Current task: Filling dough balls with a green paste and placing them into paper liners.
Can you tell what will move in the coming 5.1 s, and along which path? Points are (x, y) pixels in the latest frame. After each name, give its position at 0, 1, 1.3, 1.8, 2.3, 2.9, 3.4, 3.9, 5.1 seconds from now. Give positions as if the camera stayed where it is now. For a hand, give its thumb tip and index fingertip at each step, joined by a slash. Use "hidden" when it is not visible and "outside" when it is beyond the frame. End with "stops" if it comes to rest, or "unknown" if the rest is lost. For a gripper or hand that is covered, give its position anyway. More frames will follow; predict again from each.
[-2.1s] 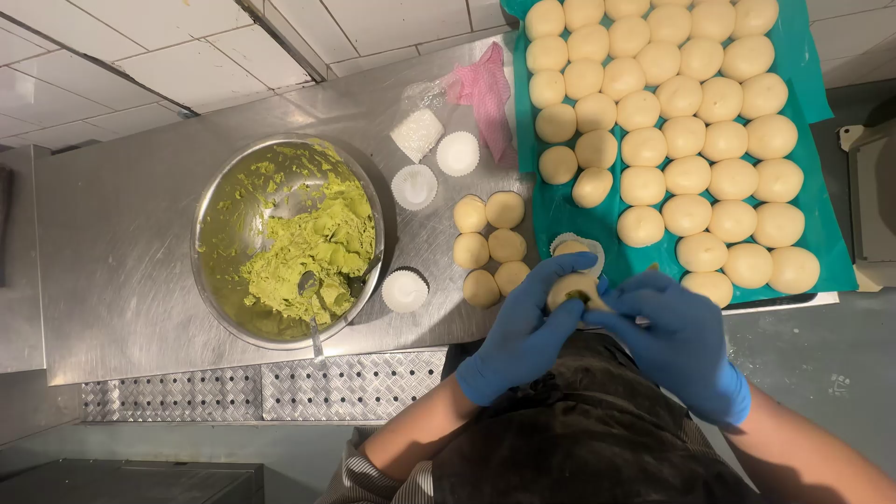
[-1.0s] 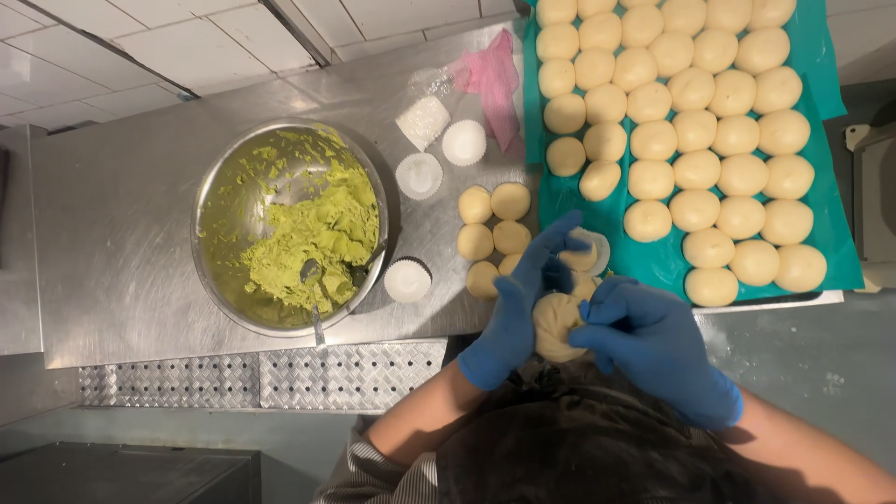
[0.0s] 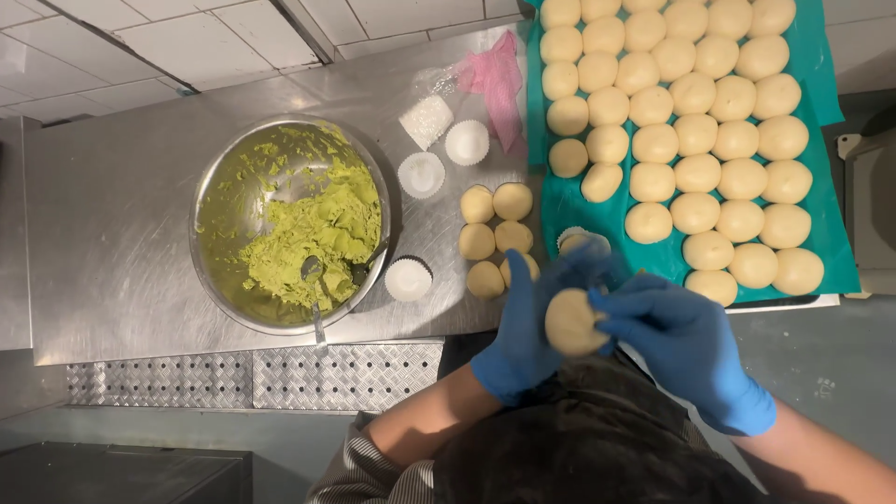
filled dough ball: (574, 322) (576, 325) (564, 319) (580, 297) (708, 313) (654, 299) (590, 264) (663, 257) (607, 276)
pale dough ball: (711, 287) (711, 287) (711, 287) (711, 287) (711, 287) (711, 287) (711, 287) hidden (729, 263)
white paper liner: (421, 175) (421, 175) (421, 175) (421, 175) (421, 175) (466, 195) (571, 233) (682, 253) (632, 284)
left hand: (510, 248)/(594, 248) (532, 234)/(612, 233) (546, 220)/(644, 257) (556, 208)/(637, 235) (547, 173)/(543, 175) (447, 193)/(446, 191) (569, 228)/(603, 215) (666, 242)/(660, 225) (559, 287)/(552, 295)
right hand: (605, 330)/(600, 312) (604, 340)/(599, 322) (597, 334)/(576, 315) (600, 305)/(593, 296) (762, 265)/(697, 260) (659, 301)/(649, 267) (603, 254)/(612, 207) (692, 251)/(705, 208) (703, 259)/(737, 251)

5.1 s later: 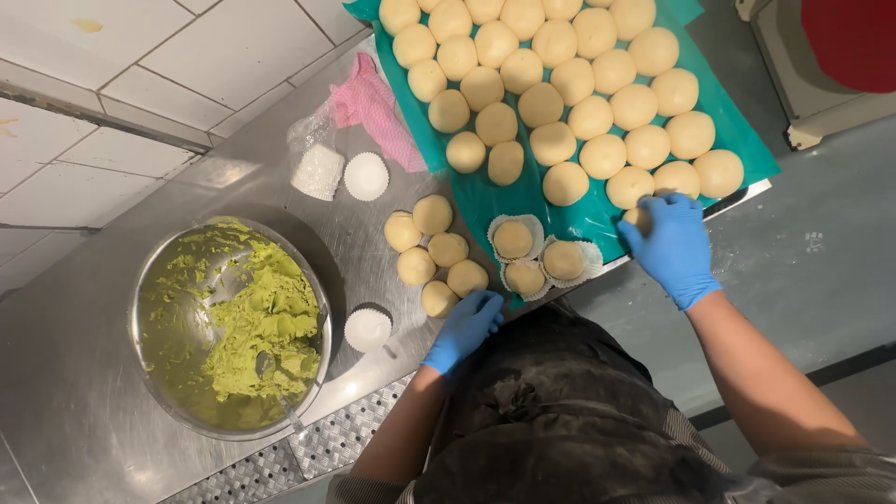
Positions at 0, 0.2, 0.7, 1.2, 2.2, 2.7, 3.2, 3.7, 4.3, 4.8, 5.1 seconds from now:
pale dough ball: (638, 218) (634, 215) (594, 263) (380, 364) (193, 493) (194, 476) outside outside outside outside outside
left hand: (501, 297)/(501, 303) (495, 297)/(493, 300) (490, 321)/(489, 291) (376, 380)/(351, 350) outside/(156, 480) (182, 491)/(178, 460) outside/(149, 485) outside/(144, 499) outside outside outside/(148, 499)
right hand: (618, 220)/(645, 200) (613, 221)/(645, 199) (586, 265)/(598, 247) (409, 351)/(368, 319) (211, 475)/(189, 461) (209, 481)/(182, 457) (185, 498)/(151, 481) (190, 499)/(174, 484) outside/(158, 501) (179, 500)/(168, 487) outside/(152, 494)

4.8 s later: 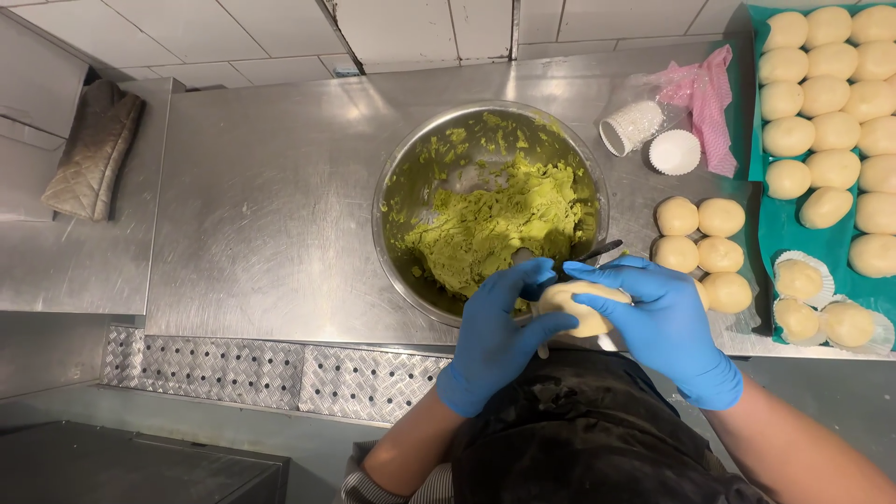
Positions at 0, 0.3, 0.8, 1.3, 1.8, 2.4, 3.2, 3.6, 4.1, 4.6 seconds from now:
pale dough ball: (581, 307) (580, 300) (579, 295) (559, 314) (481, 316) (377, 323) (428, 326) (446, 319) (446, 313) (431, 295)
black-handled spoon: (595, 252) (595, 252) (595, 252) (595, 252) (595, 252) (551, 233) (568, 239) (565, 226) (590, 206) (589, 240)
left hand: (563, 304)/(549, 276) (562, 300)/(551, 279) (558, 296)/(545, 262) (536, 312)/(531, 298) (465, 310)/(473, 274) (351, 331)/(367, 308) (392, 326)/(418, 307) (401, 315)/(433, 302) (404, 308)/(433, 295) (406, 291)/(423, 275)
right hand: (584, 297)/(577, 279) (567, 304)/(560, 277) (577, 283)/(572, 262) (557, 315)/(549, 290) (493, 317)/(483, 279) (567, 277)/(547, 248) (540, 244)/(534, 244) (533, 224)/(535, 246) (551, 210)/(549, 227) (563, 235)/(563, 248)

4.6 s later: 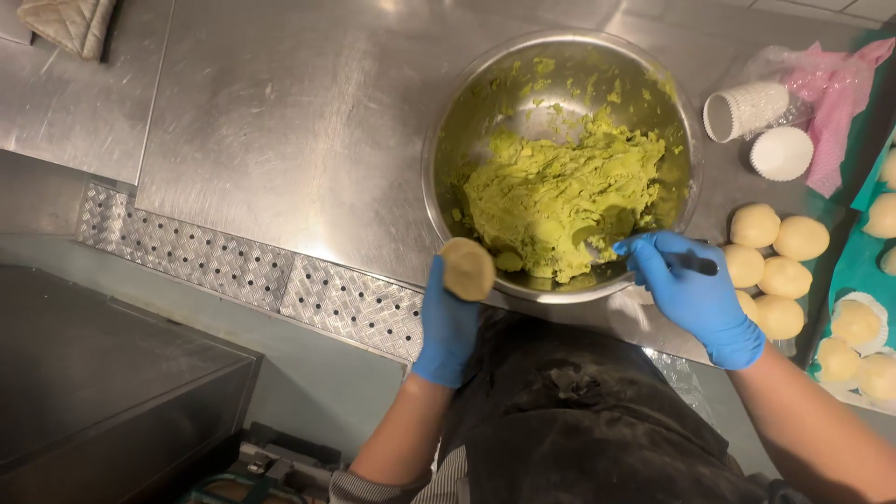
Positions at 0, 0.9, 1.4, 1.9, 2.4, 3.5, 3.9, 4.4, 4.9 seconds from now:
pale dough ball: (466, 269) (420, 295) (422, 297) (476, 272) (465, 269) (467, 252) (469, 251) (518, 253) (579, 244)
black-handled spoon: (658, 256) (650, 197) (650, 197) (650, 197) (650, 197) (679, 201) (648, 236) (681, 258) (608, 286)
left hand: (442, 259)/(462, 244) (374, 293)/(407, 272) (368, 284)/(411, 270) (441, 260)/(474, 245) (446, 266)/(458, 245) (412, 237)/(455, 225) (415, 233)/(456, 222) (491, 244)/(510, 224) (586, 258)/(581, 222)
right hand: (638, 247)/(630, 259) (559, 295)/(556, 280) (499, 260)/(508, 272) (487, 282)/(481, 252) (696, 213)/(743, 144) (686, 180)/(658, 199) (644, 212)/(631, 226) (701, 251)/(668, 245) (622, 345)/(604, 314)

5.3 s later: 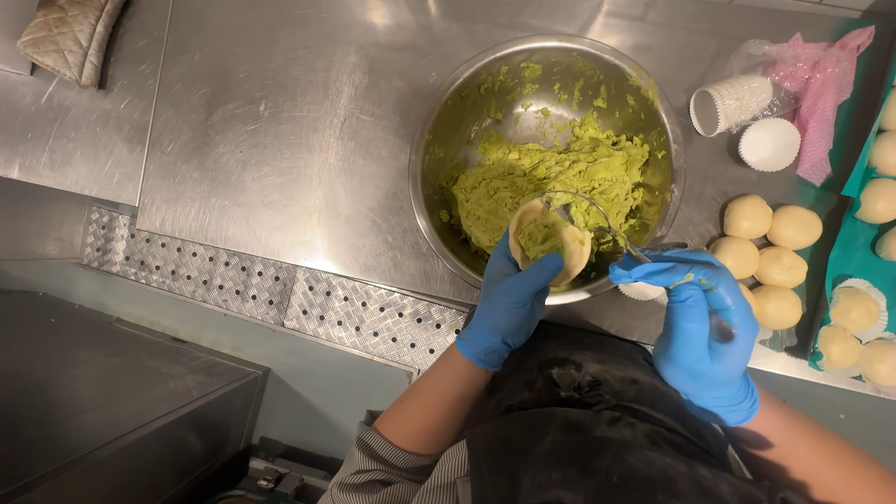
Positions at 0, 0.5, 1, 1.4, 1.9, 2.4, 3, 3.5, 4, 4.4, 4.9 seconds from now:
pale dough ball: (549, 241) (547, 232) (545, 238) (557, 234) (551, 239) (539, 244) (529, 259) (656, 315) outside outside outside
black-handled spoon: (616, 238) (586, 271) (609, 262) (599, 274) (614, 264) (588, 272) (630, 217) (631, 264) stops
left hand: (547, 263)/(546, 207) (567, 251)/(540, 194) (563, 249)/(547, 205) (577, 251)/(554, 197) (565, 248)/(557, 211) (544, 259)/(549, 217) (519, 258)/(533, 226) (651, 307)/(676, 277) outside outside outside
right hand: (671, 286)/(640, 277) (607, 325)/(588, 304) (635, 322)/(618, 309) (621, 328)/(603, 319) (645, 327)/(631, 316) (614, 339)/(601, 316) (652, 257)/(640, 231) (731, 362)/(720, 341) outside outside outside

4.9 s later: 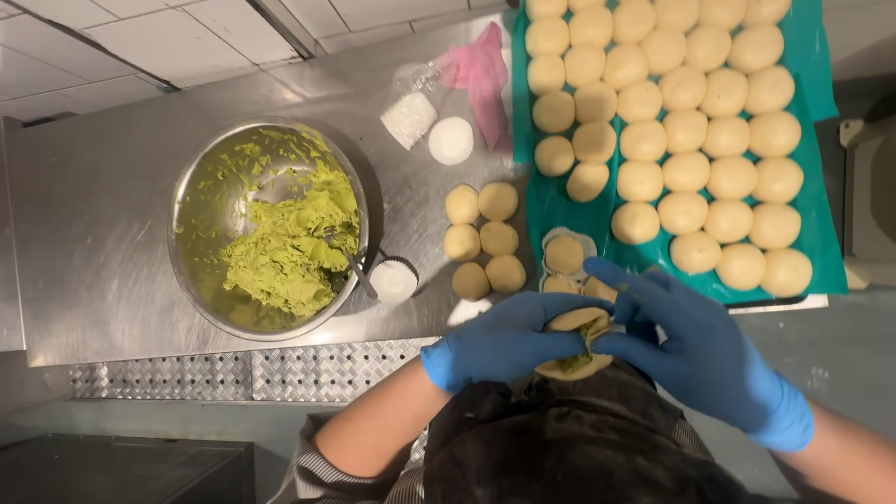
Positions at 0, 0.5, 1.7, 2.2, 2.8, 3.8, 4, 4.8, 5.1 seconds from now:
pale dough ball: (577, 343) (583, 300) (593, 327) (587, 288) (590, 299) (591, 343) (572, 361) (559, 305) (587, 287)
left hand: (576, 340)/(601, 317) (577, 302)/(600, 268) (599, 321)/(624, 296) (584, 293)/(606, 252) (575, 310)/(607, 260) (585, 313)/(622, 296) (617, 305)/(643, 305) (540, 226)/(620, 252) (525, 238)/(596, 226)
right hand: (602, 345)/(587, 286) (629, 297)/(627, 282) (616, 346)/(607, 308) (618, 311)/(624, 289) (614, 312)/(631, 301) (604, 367)/(592, 311) (597, 386)/(597, 369) (588, 345)/(585, 303) (618, 313)/(619, 296)

